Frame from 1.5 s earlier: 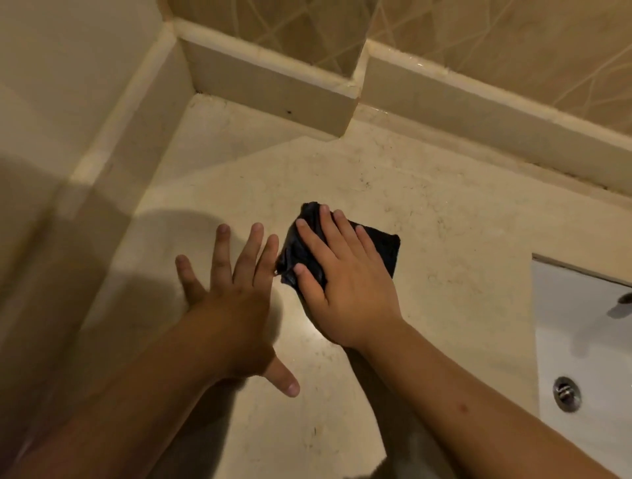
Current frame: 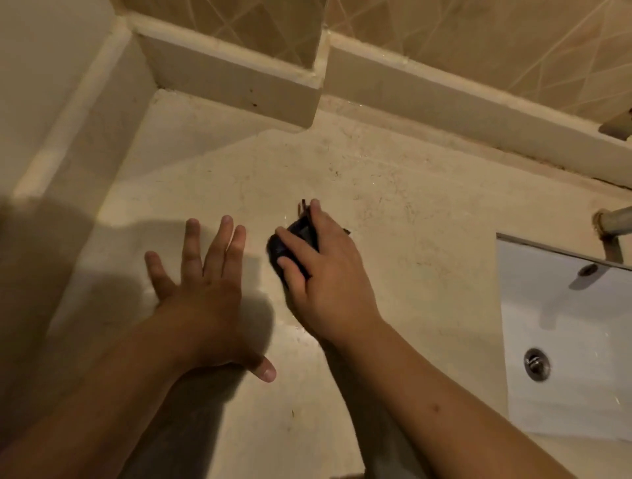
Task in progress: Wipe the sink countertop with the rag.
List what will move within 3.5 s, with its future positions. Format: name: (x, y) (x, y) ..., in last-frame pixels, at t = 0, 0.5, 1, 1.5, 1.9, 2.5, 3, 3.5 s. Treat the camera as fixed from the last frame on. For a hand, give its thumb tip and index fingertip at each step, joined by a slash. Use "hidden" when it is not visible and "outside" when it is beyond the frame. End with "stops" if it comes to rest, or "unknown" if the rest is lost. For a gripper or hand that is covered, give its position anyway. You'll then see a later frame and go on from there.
black rag: (301, 245) (426, 292) (347, 295) (388, 321) (369, 348) (372, 409) (495, 411) (411, 464)
right hand: (288, 259)/(288, 231) (430, 274)/(416, 264) (346, 294)/(351, 279) (386, 319)/(384, 295) (365, 355)/(362, 330) (375, 412)/(364, 393) (498, 412)/(495, 387) (416, 450)/(408, 416)

